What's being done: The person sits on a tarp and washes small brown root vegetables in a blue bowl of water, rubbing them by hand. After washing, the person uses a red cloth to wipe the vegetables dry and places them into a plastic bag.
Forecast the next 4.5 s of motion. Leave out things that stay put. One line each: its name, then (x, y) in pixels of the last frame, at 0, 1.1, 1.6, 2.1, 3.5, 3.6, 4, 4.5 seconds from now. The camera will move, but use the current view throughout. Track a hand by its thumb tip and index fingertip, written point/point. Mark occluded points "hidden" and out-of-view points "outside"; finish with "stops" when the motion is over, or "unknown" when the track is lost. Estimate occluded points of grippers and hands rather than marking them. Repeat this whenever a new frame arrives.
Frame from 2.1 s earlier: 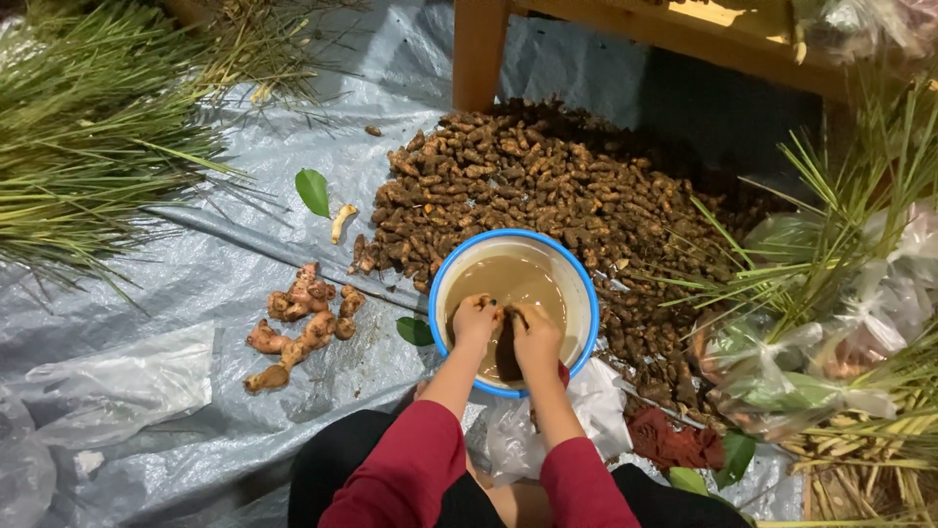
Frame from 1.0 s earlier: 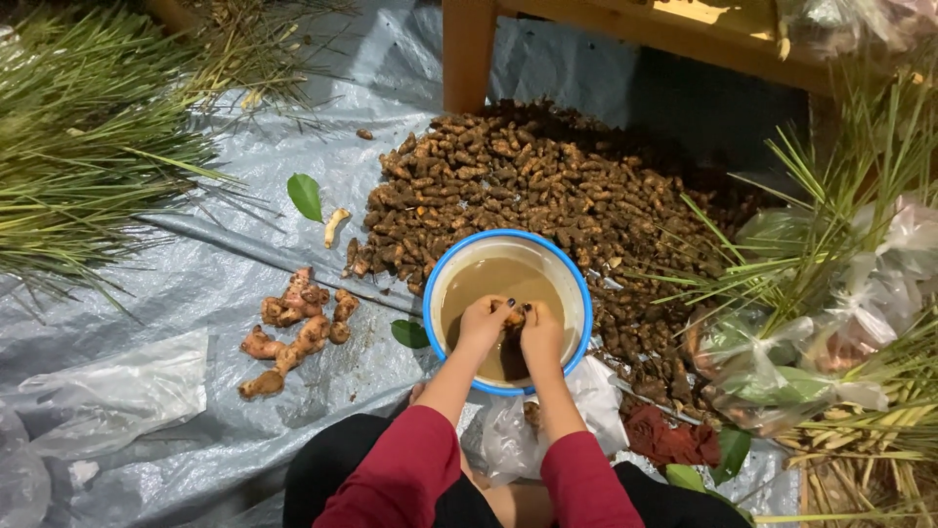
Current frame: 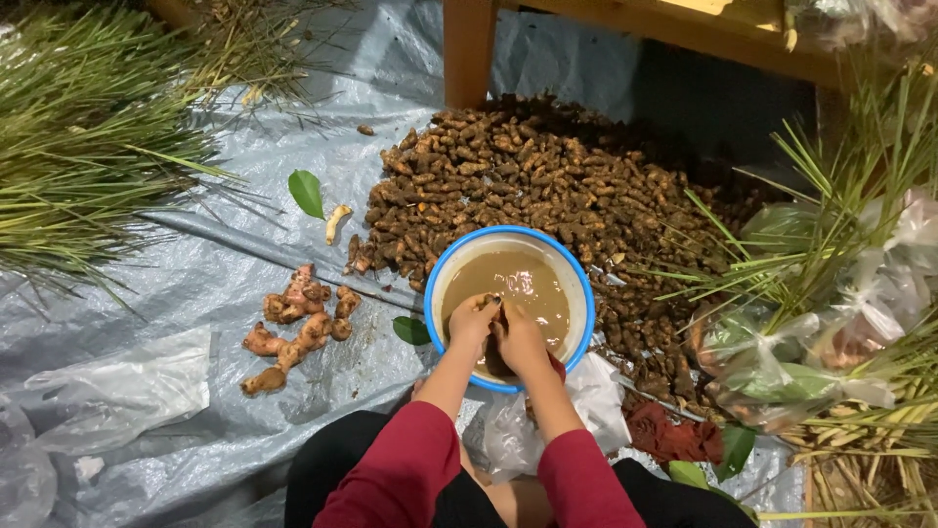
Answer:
right hand: (497, 324)/(498, 307) (526, 308)/(530, 300) (519, 311)/(508, 299) (508, 308)/(506, 297) (515, 312)/(506, 308) (517, 316)/(512, 312) (526, 314)/(519, 304) (509, 316)/(497, 307)

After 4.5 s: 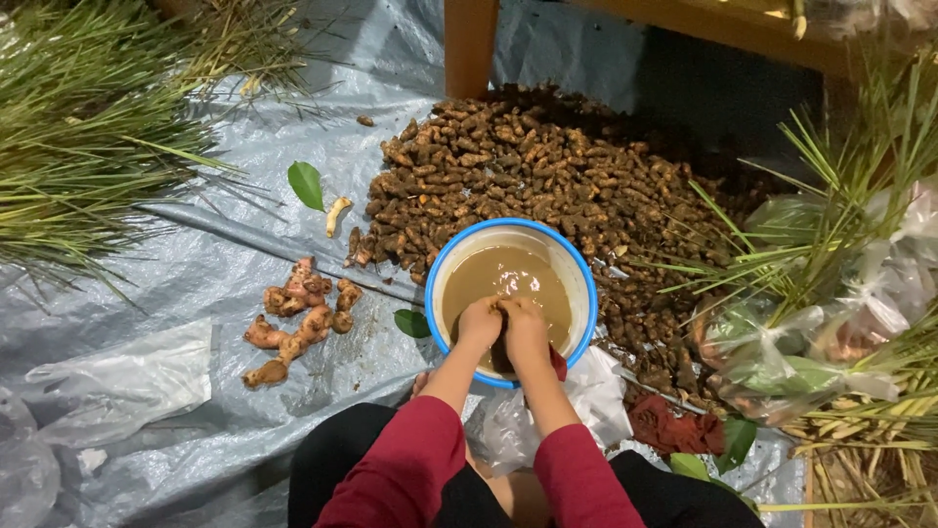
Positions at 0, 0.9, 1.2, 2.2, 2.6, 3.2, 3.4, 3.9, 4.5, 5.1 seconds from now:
wet dark red cloth: (503, 345) (516, 337) (519, 336) (515, 331) (520, 333) (520, 335) (519, 337) (517, 340) (521, 337) (510, 336)
left hand: (498, 313)/(501, 300) (515, 308)/(512, 292) (515, 314)/(517, 292) (508, 294)/(513, 291) (500, 295)/(506, 286) (506, 306)/(502, 295) (512, 310)/(507, 298) (513, 319)/(509, 304) (513, 310)/(511, 296) (506, 296)/(502, 285)
right hand: (511, 313)/(499, 304) (532, 303)/(533, 298) (538, 300)/(538, 303) (530, 296)/(531, 292) (541, 300)/(542, 300) (547, 306)/(549, 294) (541, 302)/(544, 287) (529, 306)/(536, 309) (542, 300)/(542, 296) (518, 305)/(516, 297)

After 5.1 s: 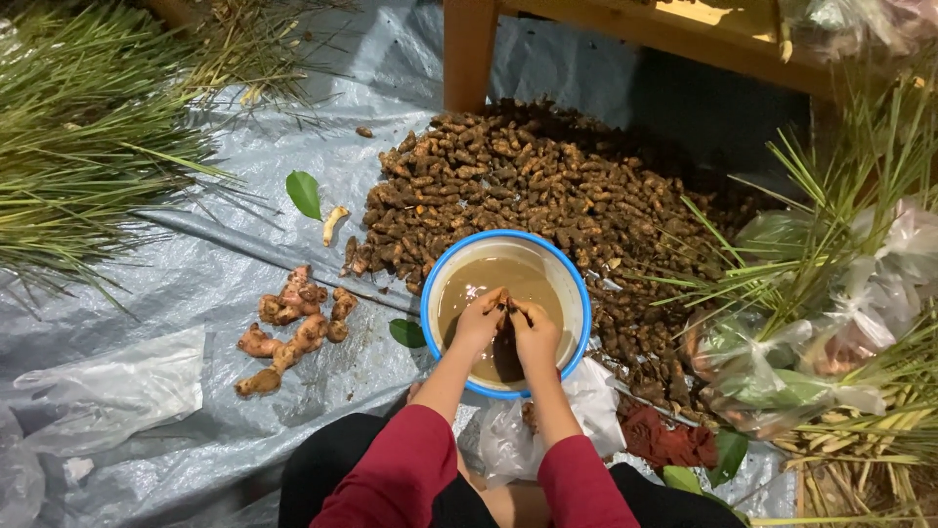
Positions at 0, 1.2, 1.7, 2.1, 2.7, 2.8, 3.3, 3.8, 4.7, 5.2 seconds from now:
small orange-brown turmeric root: (497, 304) (485, 306) (486, 306) (490, 310) (491, 306) (490, 306) (495, 309) (493, 307) (500, 323) (502, 324)
left hand: (502, 303)/(498, 292) (496, 303)/(492, 307) (493, 304)/(491, 307) (478, 300)/(481, 301) (495, 305)/(496, 305) (492, 304)/(494, 305) (494, 304)/(494, 303) (489, 300)/(492, 297) (497, 304)/(496, 299) (505, 305)/(503, 304)
right hand: (515, 312)/(512, 304) (506, 320)/(502, 305) (507, 324)/(506, 329) (506, 311)/(517, 328) (504, 316)/(505, 305) (504, 315)/(504, 309) (497, 321)/(504, 306) (511, 315)/(516, 314) (512, 315)/(516, 306) (535, 312)/(532, 312)

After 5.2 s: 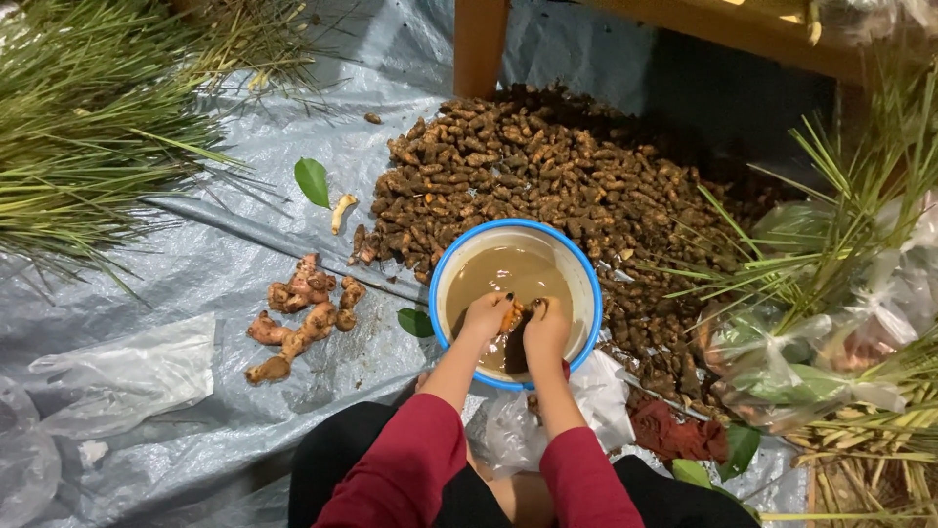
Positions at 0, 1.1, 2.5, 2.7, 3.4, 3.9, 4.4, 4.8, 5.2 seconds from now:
small orange-brown turmeric root: (510, 317) (506, 300) (485, 297) (496, 309) (498, 298) (509, 298) (509, 297) (507, 295) (498, 299)
wet dark red cloth: (517, 342) (503, 340) (512, 344) (499, 344) (505, 340) stops
left hand: (513, 298)/(511, 297) (504, 287)/(501, 288) (498, 303)/(492, 293) (491, 300)/(493, 299) (488, 285)/(488, 286) (502, 285)/(505, 281) (506, 288)/(507, 288) (500, 287)/(507, 284) (489, 288)/(496, 283)
right hand: (543, 305)/(540, 305) (505, 315)/(513, 302) (526, 315)/(532, 308) (503, 322)/(503, 294) (509, 307)/(516, 310) (505, 309)/(511, 290) (505, 306)/(514, 301) (497, 310)/(510, 307) (517, 315)/(517, 308)

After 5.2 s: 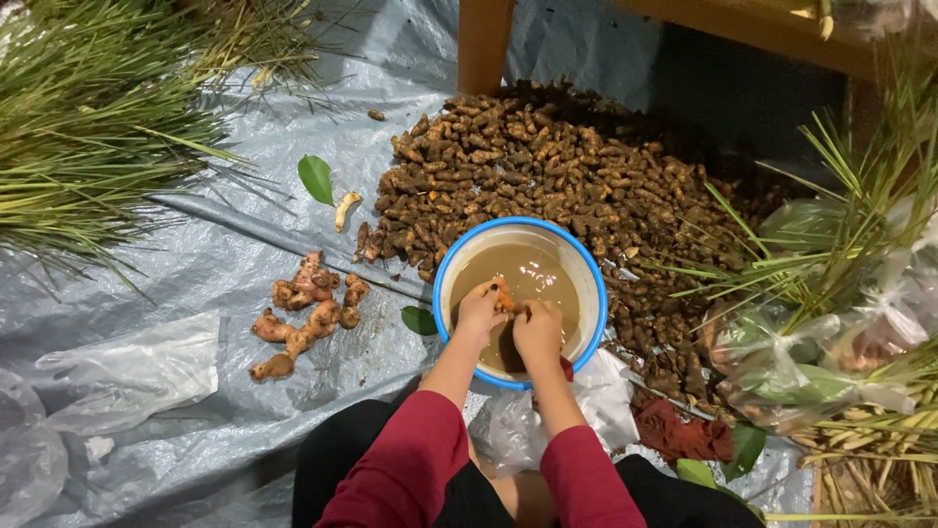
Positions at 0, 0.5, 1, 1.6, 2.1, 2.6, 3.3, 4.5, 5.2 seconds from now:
small orange-brown turmeric root: (503, 298) (498, 299) (504, 301) (507, 297) (492, 300) (502, 296) (507, 295) (505, 288) (484, 280)
wet dark red cloth: (511, 339) (505, 330) (506, 335) (506, 337) (502, 338) (501, 336) (507, 339) (533, 310) (514, 300)
left hand: (493, 287)/(500, 282) (497, 285)/(499, 286) (505, 293)/(503, 294) (494, 287)/(498, 287) (490, 298)/(492, 291) (494, 284)/(498, 283) (503, 282)/(502, 281) (526, 298)/(515, 284) (494, 288)/(494, 282)
right hand: (522, 314)/(521, 307) (505, 315)/(505, 299) (509, 317)/(515, 309) (501, 307)/(520, 306) (506, 309)/(503, 303) (510, 311)/(511, 287) (517, 302)/(525, 313) (544, 277)/(545, 272) (556, 291)/(559, 277)

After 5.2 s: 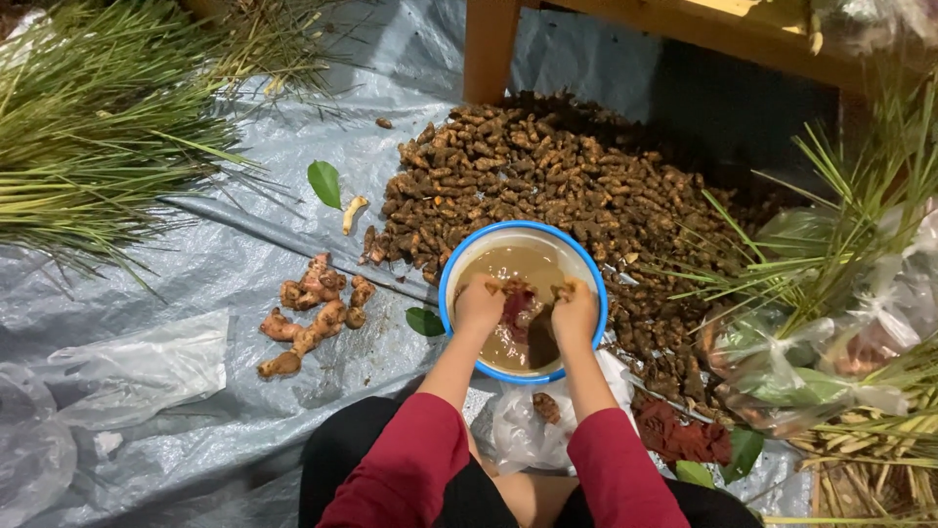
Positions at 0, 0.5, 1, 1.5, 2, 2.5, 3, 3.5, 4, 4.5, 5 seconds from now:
small orange-brown turmeric root: (491, 287) (494, 283) (498, 278) (502, 272) hidden hidden hidden hidden hidden (515, 270) hidden
wet dark red cloth: (520, 308) (517, 299) (529, 301) (541, 288) (535, 290) (516, 314) (532, 293) (527, 296) (527, 303) (546, 294) (537, 305)
left hand: (501, 295)/(501, 290) (501, 321)/(512, 303) (527, 302)/(523, 294) (513, 281)/(514, 271) (507, 280)/(511, 272) (490, 343)/(497, 330) (513, 281)/(518, 271) (504, 298)/(506, 295) (509, 289)/(513, 283) (545, 269)/(545, 258) (524, 310)/(530, 299)
right hand: (561, 299)/(564, 285) (529, 313)/(529, 302) (535, 287)/(533, 273) (562, 280)/(558, 270) (564, 282)/(566, 273) (534, 339)/(517, 323) (558, 283)/(555, 275) (558, 299)/(549, 295) (541, 301)/(540, 296) (580, 260)/(549, 273) (531, 283)/(538, 273)

